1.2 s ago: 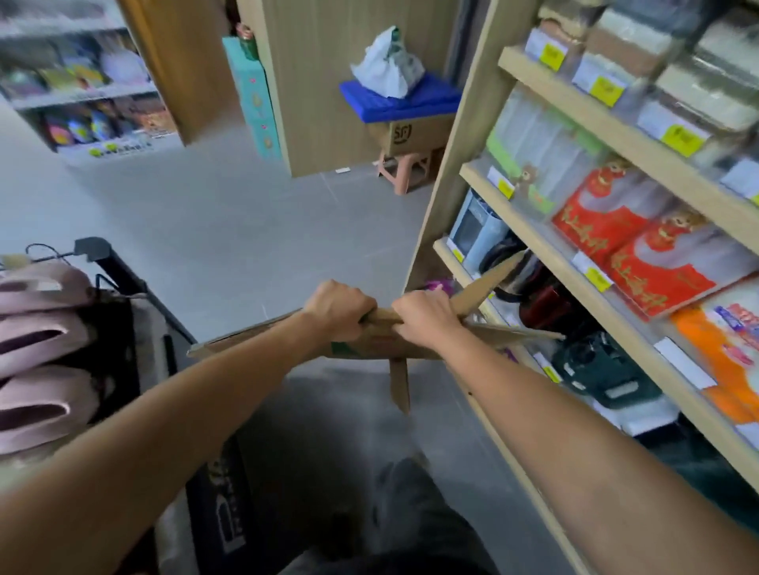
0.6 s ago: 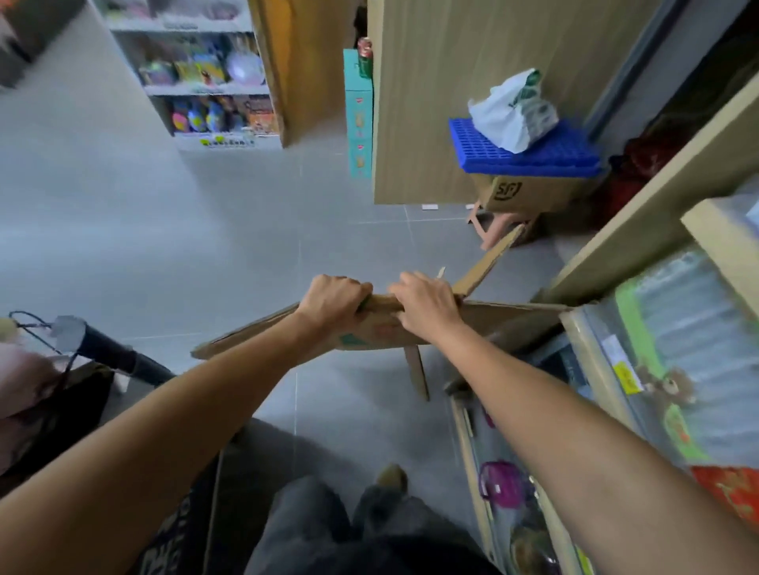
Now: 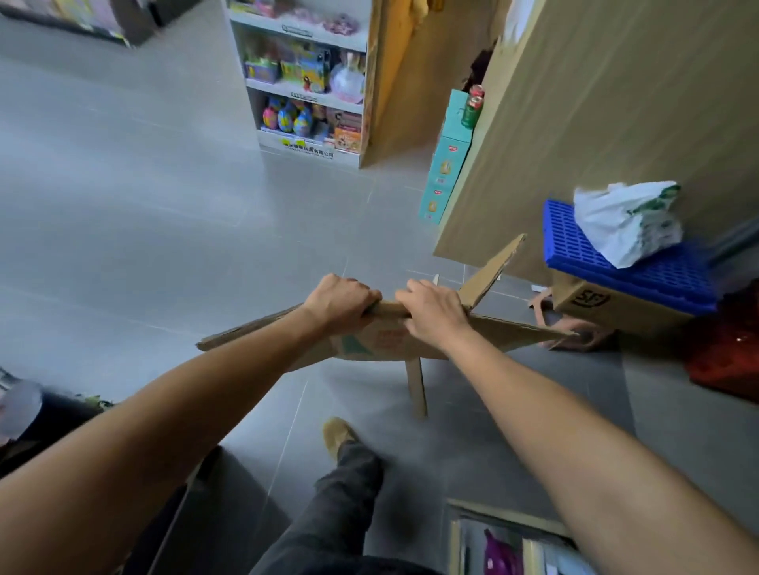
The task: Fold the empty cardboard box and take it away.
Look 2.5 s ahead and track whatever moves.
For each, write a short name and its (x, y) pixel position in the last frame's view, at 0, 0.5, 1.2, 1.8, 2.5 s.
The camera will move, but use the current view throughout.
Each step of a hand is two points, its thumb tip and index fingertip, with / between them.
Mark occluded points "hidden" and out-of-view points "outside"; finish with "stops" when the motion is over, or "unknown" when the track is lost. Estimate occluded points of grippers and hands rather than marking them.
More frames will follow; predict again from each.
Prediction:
flattened brown cardboard box: (387, 328) (310, 208) (106, 152) outside (18, 240)
left hand: (375, 306)/(370, 302) (293, 194)/(292, 195) (81, 151)/(84, 151) outside (33, 258)/(33, 244)
right hand: (404, 313)/(404, 304) (316, 190)/(314, 183) (114, 139)/(108, 146) outside (68, 239)/(43, 246)

